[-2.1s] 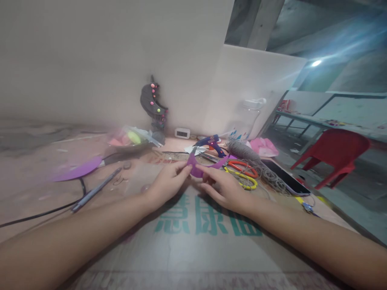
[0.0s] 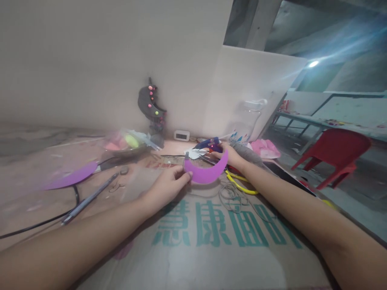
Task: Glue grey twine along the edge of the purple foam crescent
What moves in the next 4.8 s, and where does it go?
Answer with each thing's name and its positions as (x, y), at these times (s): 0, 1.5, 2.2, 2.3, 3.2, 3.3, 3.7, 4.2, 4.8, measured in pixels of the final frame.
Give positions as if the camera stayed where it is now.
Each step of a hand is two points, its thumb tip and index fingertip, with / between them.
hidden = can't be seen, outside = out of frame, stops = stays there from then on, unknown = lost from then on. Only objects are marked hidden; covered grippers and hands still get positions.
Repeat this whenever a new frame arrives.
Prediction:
blue hot glue gun: (210, 144) (222, 177) stops
left hand: (193, 173)/(189, 182) (193, 176)/(191, 189) stops
right hand: (211, 154)/(212, 147) (215, 182)/(223, 184) (215, 182)/(223, 184) (215, 182)/(223, 184) (216, 182)/(224, 184) stops

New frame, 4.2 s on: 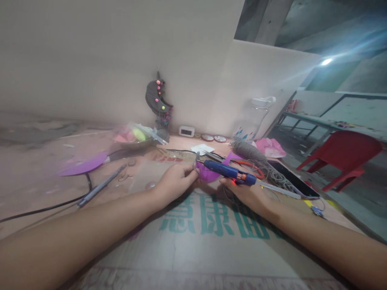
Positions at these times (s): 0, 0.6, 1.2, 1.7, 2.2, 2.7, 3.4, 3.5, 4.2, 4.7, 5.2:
purple foam crescent: (209, 175) (209, 174) (209, 174) (209, 173) (211, 173) (218, 176) (215, 172) (211, 168) (206, 157) (211, 173) (220, 181)
blue hot glue gun: (230, 172) (229, 170) (230, 169) (231, 169) (231, 165) (237, 129) (214, 139) stops
left hand: (198, 172)/(199, 183) (200, 170)/(199, 182) (199, 170)/(198, 182) (198, 167)/(198, 181) (199, 168)/(197, 180) (203, 171)/(200, 184) (200, 167)/(199, 182) (198, 164)/(197, 178) (193, 157)/(192, 170) (193, 164)/(190, 174) (200, 168)/(195, 180)
right hand: (221, 176)/(229, 179) (221, 174)/(231, 178) (221, 174)/(229, 177) (222, 175)/(229, 177) (223, 170)/(230, 172) (231, 134)/(229, 142) (216, 143)/(218, 141) (224, 140)/(225, 137) (199, 198)/(197, 174) (242, 155)/(234, 148) (228, 157)/(224, 152)

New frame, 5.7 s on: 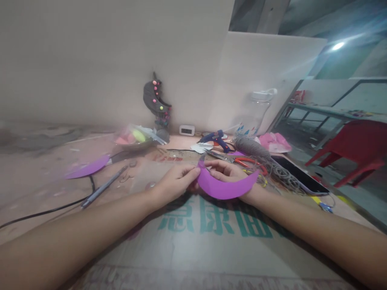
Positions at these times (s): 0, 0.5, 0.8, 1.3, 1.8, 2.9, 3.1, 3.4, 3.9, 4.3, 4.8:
purple foam crescent: (223, 189) (219, 199) (220, 200) (219, 199) (219, 198) (222, 204) (221, 205) (221, 204) (222, 203) (223, 204) (235, 199)
grey twine strand: (207, 164) (207, 165) (210, 166) (207, 168) (208, 167) (209, 167) (209, 168) (210, 168) (210, 167) (211, 168) (211, 171)
left hand: (201, 169)/(199, 185) (203, 173)/(199, 184) (205, 174)/(204, 179) (204, 172)/(200, 181) (203, 172)/(200, 181) (205, 177)/(203, 184) (206, 179)/(203, 183) (206, 176)/(201, 171) (204, 176)/(203, 170) (204, 176)/(204, 171) (205, 179)/(206, 175)
right hand: (208, 173)/(203, 165) (204, 177)/(207, 179) (205, 180)/(208, 184) (209, 174)/(212, 185) (211, 173)/(214, 184) (205, 178)/(203, 166) (205, 182)/(203, 174) (205, 179)/(211, 181) (208, 173)/(211, 175) (214, 166)/(214, 171) (211, 168)/(214, 175)

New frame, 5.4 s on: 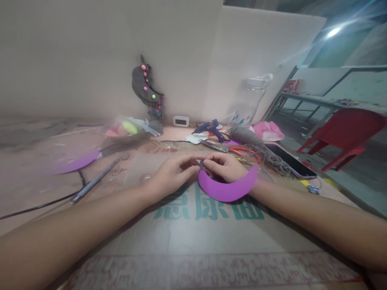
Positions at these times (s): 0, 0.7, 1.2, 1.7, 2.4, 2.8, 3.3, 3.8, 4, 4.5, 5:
purple foam crescent: (226, 192) (227, 191) (226, 192) (226, 191) (226, 193) (227, 191) (226, 191) (223, 185) (222, 184) (219, 190) (218, 190)
left hand: (200, 168)/(208, 157) (192, 154)/(196, 155) (202, 168)/(200, 172) (194, 163)/(196, 169) (198, 170)/(198, 172) (190, 162)/(190, 166) (201, 170)/(200, 172) (198, 165)/(196, 170) stops
right hand: (202, 162)/(206, 169) (203, 163)/(207, 166) (203, 163)/(206, 165) (203, 163)/(206, 165) (201, 168)/(204, 167) (201, 167)/(205, 168) (203, 163)/(206, 166) (205, 159)/(210, 160) (202, 166)/(202, 158) (203, 167)/(204, 166) (204, 165)/(207, 168)

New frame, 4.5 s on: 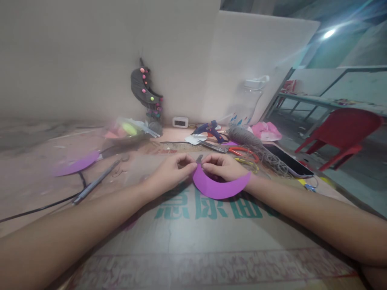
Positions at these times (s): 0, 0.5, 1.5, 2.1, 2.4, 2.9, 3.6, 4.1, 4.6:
purple foam crescent: (218, 189) (217, 190) (219, 197) (211, 189) (212, 196) stops
left hand: (196, 165)/(194, 169) (196, 164)/(195, 169) (198, 166)/(196, 177) (196, 166)/(192, 173) (197, 170)/(194, 177) (197, 170)/(194, 177) (197, 171)/(198, 178) stops
right hand: (202, 167)/(203, 167) (203, 166)/(206, 168) (206, 160)/(209, 165) (223, 144)/(220, 142) (233, 138)/(228, 138) (236, 144)/(233, 145) (211, 150)/(210, 150) (238, 141)/(233, 143) (238, 157)/(232, 149)

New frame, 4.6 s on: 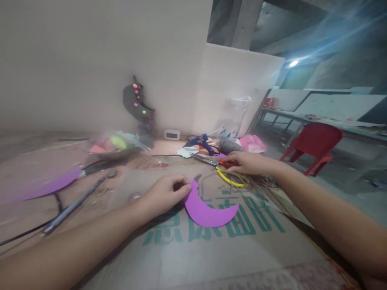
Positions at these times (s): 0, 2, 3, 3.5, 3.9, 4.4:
purple foam crescent: (206, 216) (202, 209) (203, 202) (201, 202) stops
small metal thread snips: hidden (101, 135) (208, 154) (204, 158) (197, 171) (196, 172)
left hand: (191, 187)/(189, 196) (195, 190)/(196, 187) (187, 180)/(186, 188) (185, 181)/(183, 188) stops
right hand: (229, 169)/(224, 162) (97, 127)/(99, 127) (213, 159)/(208, 151) (212, 159)/(203, 163) (210, 174)/(197, 168) (212, 175)/(196, 170)

